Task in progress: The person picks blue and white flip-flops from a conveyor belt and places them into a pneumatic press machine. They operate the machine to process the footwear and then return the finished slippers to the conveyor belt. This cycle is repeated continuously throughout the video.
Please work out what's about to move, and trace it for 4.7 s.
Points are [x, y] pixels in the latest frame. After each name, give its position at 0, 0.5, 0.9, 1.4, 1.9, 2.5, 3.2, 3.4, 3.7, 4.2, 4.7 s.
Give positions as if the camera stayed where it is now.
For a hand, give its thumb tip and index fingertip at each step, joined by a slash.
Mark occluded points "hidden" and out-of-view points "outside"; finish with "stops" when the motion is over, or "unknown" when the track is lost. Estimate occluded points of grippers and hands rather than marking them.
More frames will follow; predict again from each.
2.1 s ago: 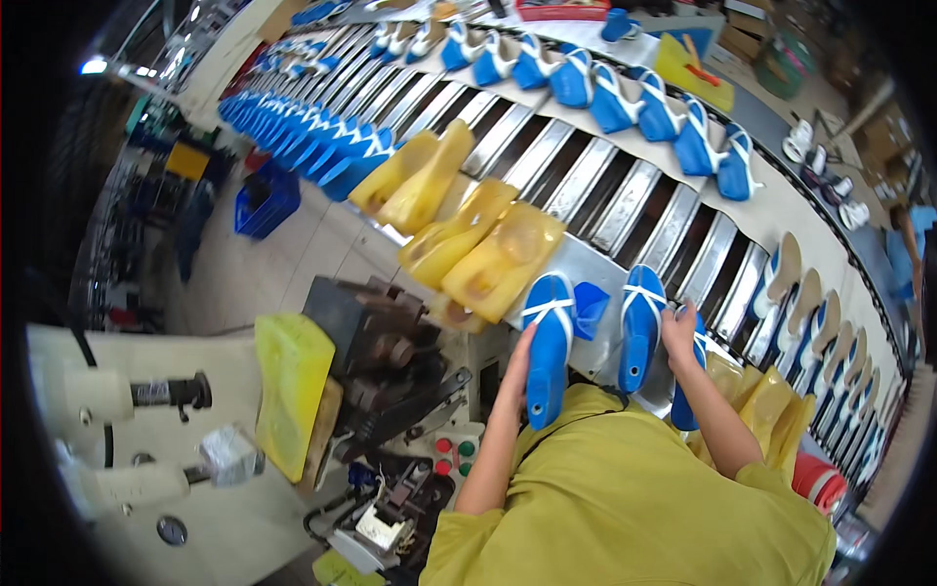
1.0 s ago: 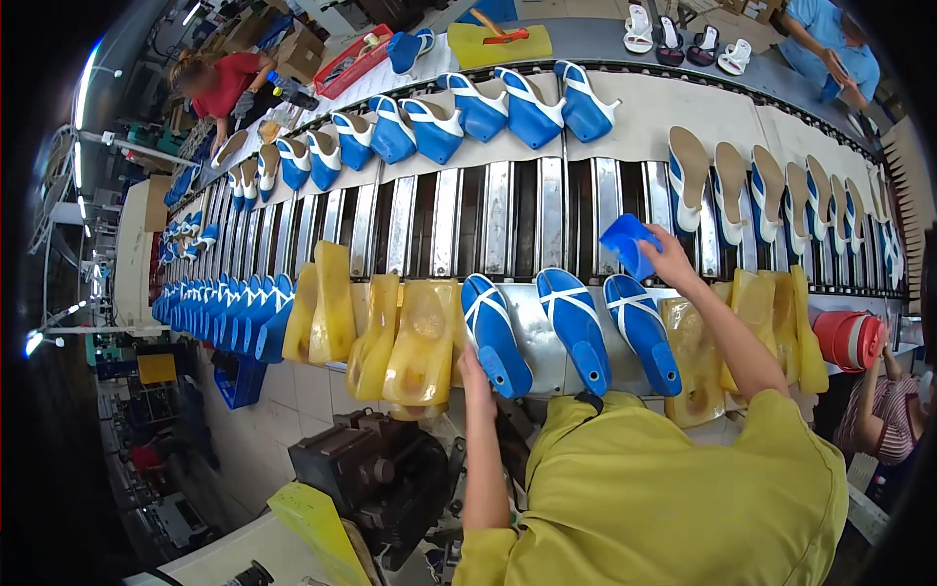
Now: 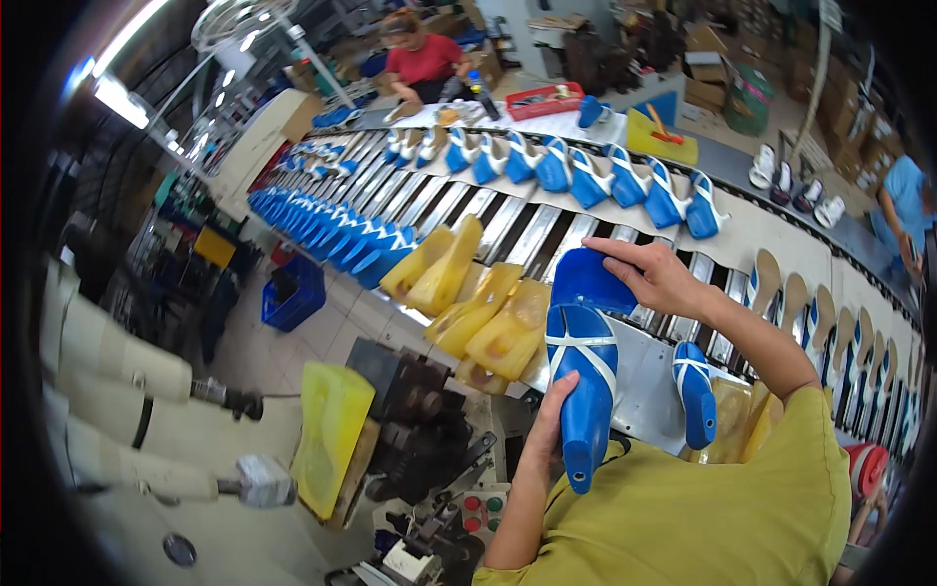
blue shoe last with white strappy sandal: [583, 388] [526, 465] [418, 461] [295, 403] [294, 426] [308, 422] [310, 428] [293, 423] stops
dark blue plastic toe cover: [591, 280] [473, 420] [305, 469] [283, 473] [304, 499] stops
left hand: [571, 373]/[584, 371] [515, 460]/[517, 431] [376, 481]/[410, 425] [299, 440]/[296, 389] [300, 470]/[301, 421] [331, 495]/[321, 453] [539, 490]/[513, 492] [537, 490]/[512, 492] [489, 524]/[480, 508] outside outside
right hand: [609, 264]/[587, 240] [506, 391]/[468, 378] [525, 486]/[430, 406] [307, 387]/[285, 362] [300, 402]/[284, 382] [321, 377]/[314, 367] [313, 366]/[309, 365] [297, 360]/[293, 363] [299, 346]/[285, 341] outside outside

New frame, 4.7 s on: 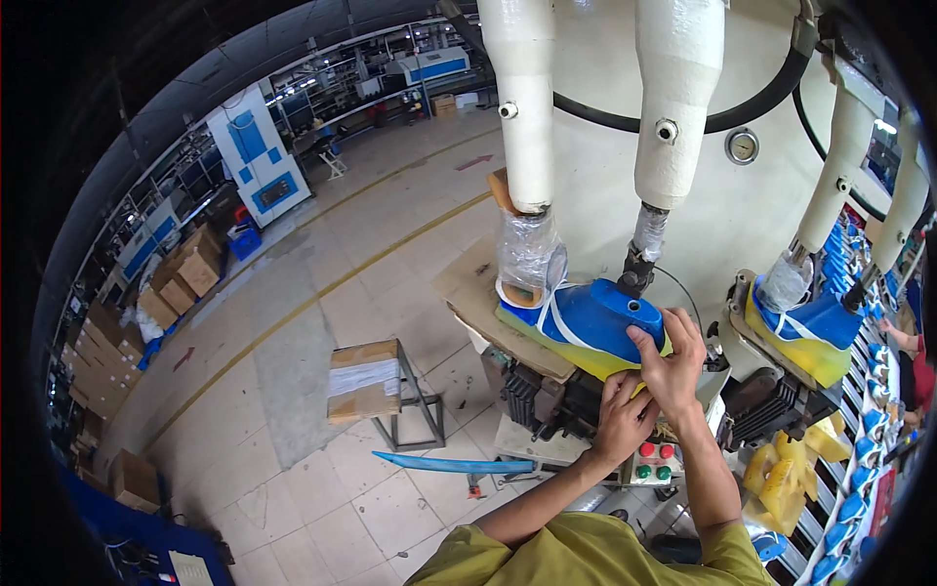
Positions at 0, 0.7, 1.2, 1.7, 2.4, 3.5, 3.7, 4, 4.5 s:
blue shoe last with white strappy sandal: [767, 546] [767, 546] [767, 546] [767, 546] [767, 546] [732, 534] [735, 531] [734, 537] [742, 548]
blue shoe last with white strappy sandal: [603, 318] [602, 350] [649, 443] [770, 497] [782, 572] hidden hidden hidden hidden
dark blue plastic toe cover: [524, 308] [556, 316] [576, 338] [843, 545] hidden outside stops
left hand: [656, 402]/[657, 384] [552, 382]/[602, 376] [594, 403]/[671, 397] [778, 454]/[789, 493] [809, 554]/[786, 580] [750, 518]/[727, 528] [754, 518]/[730, 536] [755, 521]/[731, 542] [761, 534]/[741, 554]
right hand: [636, 331]/[653, 312] [611, 366]/[641, 342] [699, 371]/[715, 337] [841, 560]/[837, 564] outside/[767, 584] unknown

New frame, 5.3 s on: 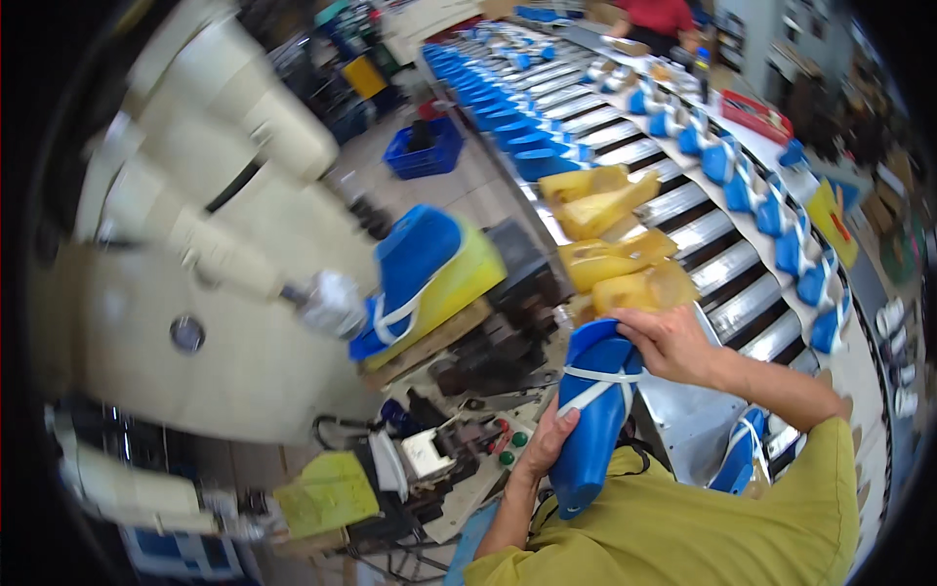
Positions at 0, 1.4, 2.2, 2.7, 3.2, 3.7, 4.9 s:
blue shoe last with white strappy sandal: [593, 420] [269, 553] [286, 524] [298, 514] [295, 515] stops
dark blue plastic toe cover: [366, 338] [366, 338] [366, 338] [366, 338] [366, 338] [366, 338] [390, 318]
dark blue plastic toe cover: [600, 341] [273, 532] [287, 522] [290, 525] [290, 525] [290, 525] hidden
left hand: [575, 411]/[580, 379] outside/[356, 553] [555, 464]/[542, 436] [554, 443]/[535, 419] [549, 446]/[539, 422] [560, 450]/[551, 430] [304, 476]/[299, 467]
right hand: [625, 333]/[614, 317] [309, 532]/[286, 513] [319, 518]/[306, 484] [327, 489]/[328, 467] [334, 487]/[326, 448] [327, 483]/[316, 444] [441, 226]/[440, 208]

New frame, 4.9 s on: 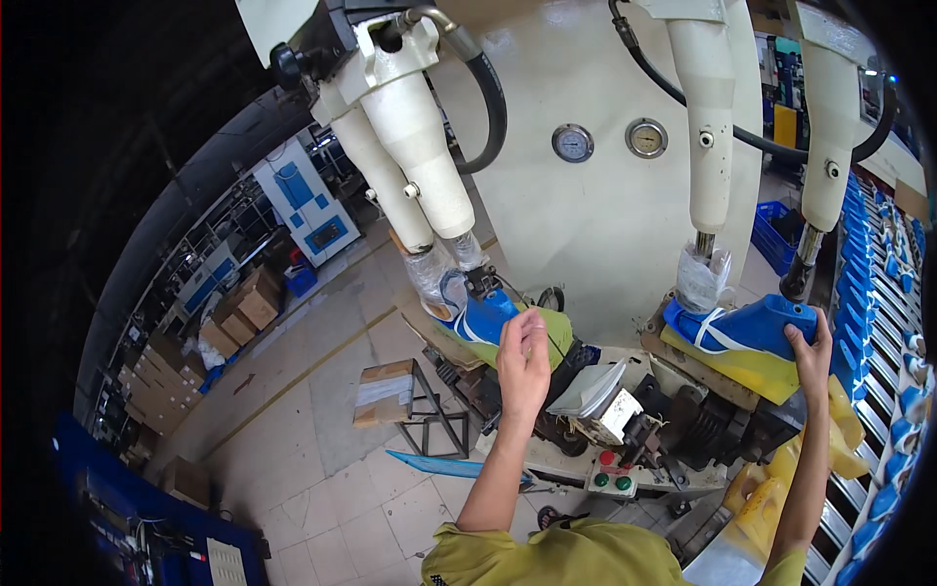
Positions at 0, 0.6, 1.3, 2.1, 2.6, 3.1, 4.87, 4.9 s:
blue shoe last with white strappy sandal: [757, 327] [763, 332] [710, 569] outside hidden hidden hidden hidden
dark blue plastic toe cover: [684, 318] [721, 326] [854, 535] outside outside outside hidden hidden
left hand: [539, 322]/[536, 311] [690, 433]/[711, 420] [748, 547]/outside outside outside outside outside outside
right hand: [790, 324]/[797, 313] [777, 331]/[796, 312] [847, 541]/[848, 548] outside unknown

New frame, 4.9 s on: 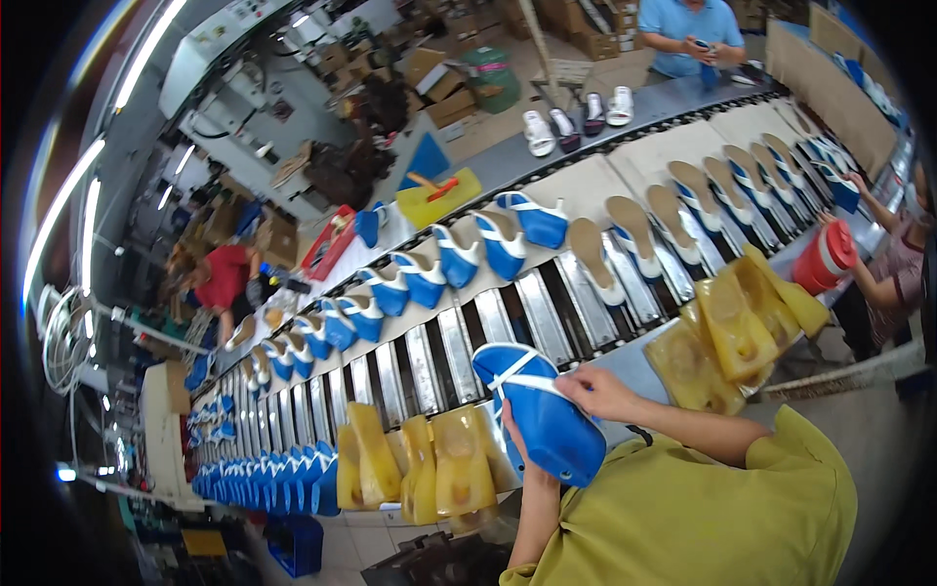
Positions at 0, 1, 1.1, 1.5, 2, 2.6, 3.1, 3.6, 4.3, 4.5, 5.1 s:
blue shoe last with white strappy sandal: [539, 412] [536, 496] [548, 510] [579, 564] outside outside outside outside outside stops
dark blue plastic toe cover: hidden [433, 447] [446, 484] outside outside outside outside outside outside outside outside
left hand: [504, 405]/[552, 381] [509, 516]/[548, 480] [521, 536]/[555, 495] outside/[579, 547] outside/[487, 576] outside outside outside outside [512, 556]/[500, 551] [590, 539]/[579, 556]
right hand: [559, 390]/[562, 386] [448, 402]/[408, 392] [457, 429]/[413, 424] [493, 536]/[451, 550] outside/[338, 582] outside outside outside outside outside outside

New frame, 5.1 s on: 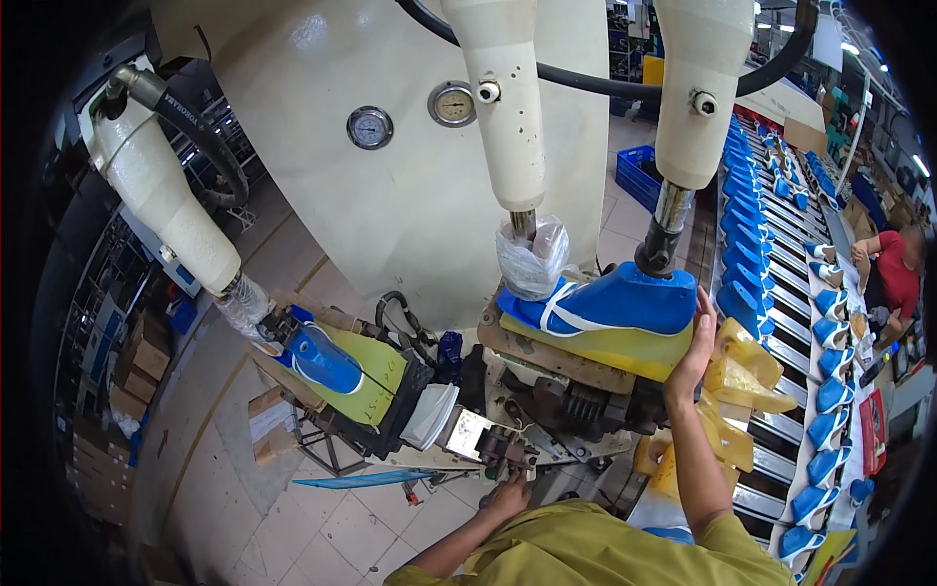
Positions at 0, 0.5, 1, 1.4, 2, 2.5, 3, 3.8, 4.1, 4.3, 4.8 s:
blue shoe last with white strappy sandal: [324, 359] [324, 359] [324, 359] [324, 359] [308, 361] [251, 373] [359, 461] [619, 535] [650, 515] [692, 557] outside
dark blue plastic toe cover: [300, 316] [300, 316] [300, 316] [300, 316] [300, 316] [246, 362] [323, 393] [671, 574] [631, 580] outside outside
left hand: [531, 492]/[521, 466] [518, 496]/[513, 471] [536, 500]/[527, 483] [405, 473]/[414, 458] [402, 429]/[388, 409] [376, 446]/[373, 419] [328, 444]/[381, 441] [657, 506]/[671, 531] [683, 503]/[693, 517] [722, 521]/[715, 558] [662, 565]/[661, 563]
right hand: [710, 317]/[700, 289] [705, 318]/[691, 289] [723, 302]/[714, 274] [576, 437]/[590, 403] [334, 375]/[344, 355] [266, 385]/[259, 363] [385, 561]/[397, 539] outside [652, 580]/[656, 585] outside/[672, 576] outside

